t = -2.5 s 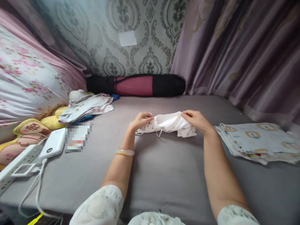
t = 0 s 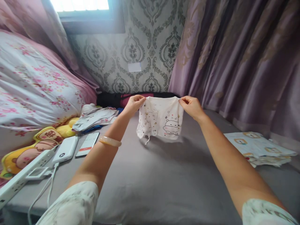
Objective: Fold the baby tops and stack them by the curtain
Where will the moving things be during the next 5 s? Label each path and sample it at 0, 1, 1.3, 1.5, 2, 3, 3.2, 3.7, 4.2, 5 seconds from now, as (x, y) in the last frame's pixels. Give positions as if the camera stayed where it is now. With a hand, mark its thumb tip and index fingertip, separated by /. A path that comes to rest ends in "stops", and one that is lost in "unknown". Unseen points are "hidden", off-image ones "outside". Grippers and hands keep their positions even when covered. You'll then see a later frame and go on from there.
white printed baby top: (160, 117) (161, 150) (161, 150) (161, 149) (159, 140) (158, 135) (158, 136) (158, 137) stops
left hand: (147, 98)/(146, 101) (148, 126)/(146, 129) (147, 127)/(148, 129) (150, 126)/(149, 128) (150, 120)/(149, 122) (167, 132)/(167, 129) stops
right hand: (177, 99)/(177, 102) (170, 127)/(170, 129) (169, 128)/(170, 130) (169, 128)/(170, 130) (166, 122)/(167, 123) (174, 119)/(177, 125) (175, 124)/(179, 125) (179, 125)/(182, 126) (183, 124)/(187, 125) (195, 130)/(194, 129)

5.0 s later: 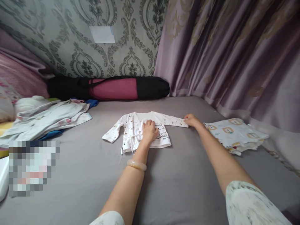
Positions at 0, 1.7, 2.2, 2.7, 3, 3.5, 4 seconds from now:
left hand: (155, 129)/(156, 124) (108, 129)/(107, 129) (94, 121)/(96, 120) (96, 121)/(94, 121) (97, 122)/(94, 122) (117, 127)/(118, 125) (142, 146)/(139, 140)
right hand: (185, 121)/(183, 120) (126, 119)/(124, 116) (122, 121)/(125, 115) (121, 122)/(123, 116) (121, 121)/(123, 115) (142, 128)/(142, 131) (144, 145)/(143, 138)

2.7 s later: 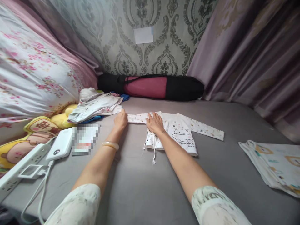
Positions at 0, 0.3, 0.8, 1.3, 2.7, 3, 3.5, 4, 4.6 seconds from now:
left hand: (126, 114)/(125, 113) (127, 115)/(124, 114) (144, 123)/(144, 122) (164, 147)/(162, 140) (170, 143)/(170, 144) (170, 145)/(172, 144) (175, 161)/(175, 159) (154, 146)/(154, 139) (151, 145)/(153, 140)
right hand: (147, 119)/(149, 114) (147, 118)/(149, 113) (167, 130)/(166, 132) (166, 147)/(166, 139) (170, 134)/(170, 135) (170, 134)/(169, 135) (167, 138)/(165, 139) (183, 134)/(186, 136) (189, 150)/(197, 159)

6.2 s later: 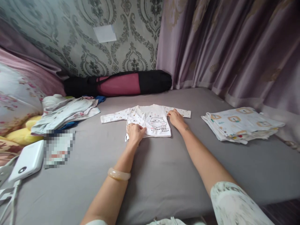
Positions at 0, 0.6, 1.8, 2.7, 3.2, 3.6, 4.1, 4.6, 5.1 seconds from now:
left hand: (145, 128)/(143, 130) (139, 129)/(139, 131) (128, 125)/(128, 127) (130, 127)/(128, 125) (138, 126)/(137, 125) (142, 125)/(141, 127) (138, 128)/(138, 128) (139, 123)/(139, 128) (144, 126)/(141, 129)
right hand: (169, 115)/(167, 116) (173, 115)/(168, 115) (143, 113)/(144, 112) (146, 110)/(145, 109) (133, 112)/(135, 108) (145, 111)/(143, 114) (146, 130)/(144, 127) (145, 131)/(142, 131) (149, 112)/(148, 115)

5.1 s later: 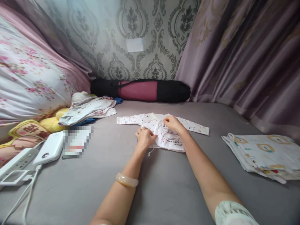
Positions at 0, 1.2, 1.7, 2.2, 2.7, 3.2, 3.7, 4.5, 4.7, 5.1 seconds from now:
left hand: (157, 135)/(153, 137) (162, 135)/(162, 129) (164, 138)/(159, 130) (163, 139)/(158, 130) (147, 137)/(143, 131) (140, 143)/(138, 144) (143, 146)/(142, 145) (139, 148)/(137, 152) (139, 134)/(137, 139) (140, 130)/(139, 131)
right hand: (164, 122)/(162, 125) (163, 119)/(166, 115) (164, 121)/(166, 116) (165, 141)/(166, 132) (181, 153)/(174, 146) (182, 151)/(176, 151) (183, 152)/(181, 154) (185, 152)/(184, 157) (170, 145)/(171, 151) (147, 142)/(149, 142)

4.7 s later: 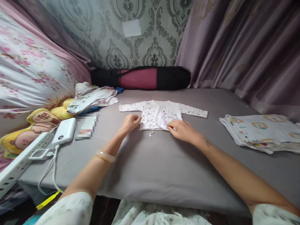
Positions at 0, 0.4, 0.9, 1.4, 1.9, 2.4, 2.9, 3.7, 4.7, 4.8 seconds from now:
left hand: (141, 118)/(139, 123) (142, 115)/(141, 117) (138, 113)/(138, 115) (146, 104)/(145, 106) (144, 115)/(142, 114) (143, 112)/(143, 108) (165, 112)/(162, 107) (170, 108)/(171, 105) (181, 112)/(179, 105) (182, 112)/(179, 105)
right hand: (170, 126)/(171, 131) (149, 125)/(151, 125) (149, 121)/(149, 121) (162, 110)/(162, 106) (147, 126)/(146, 119) (148, 123)/(146, 116) (167, 113)/(169, 108) (203, 109)/(205, 108) (206, 102)/(205, 101) (205, 101)/(205, 100)

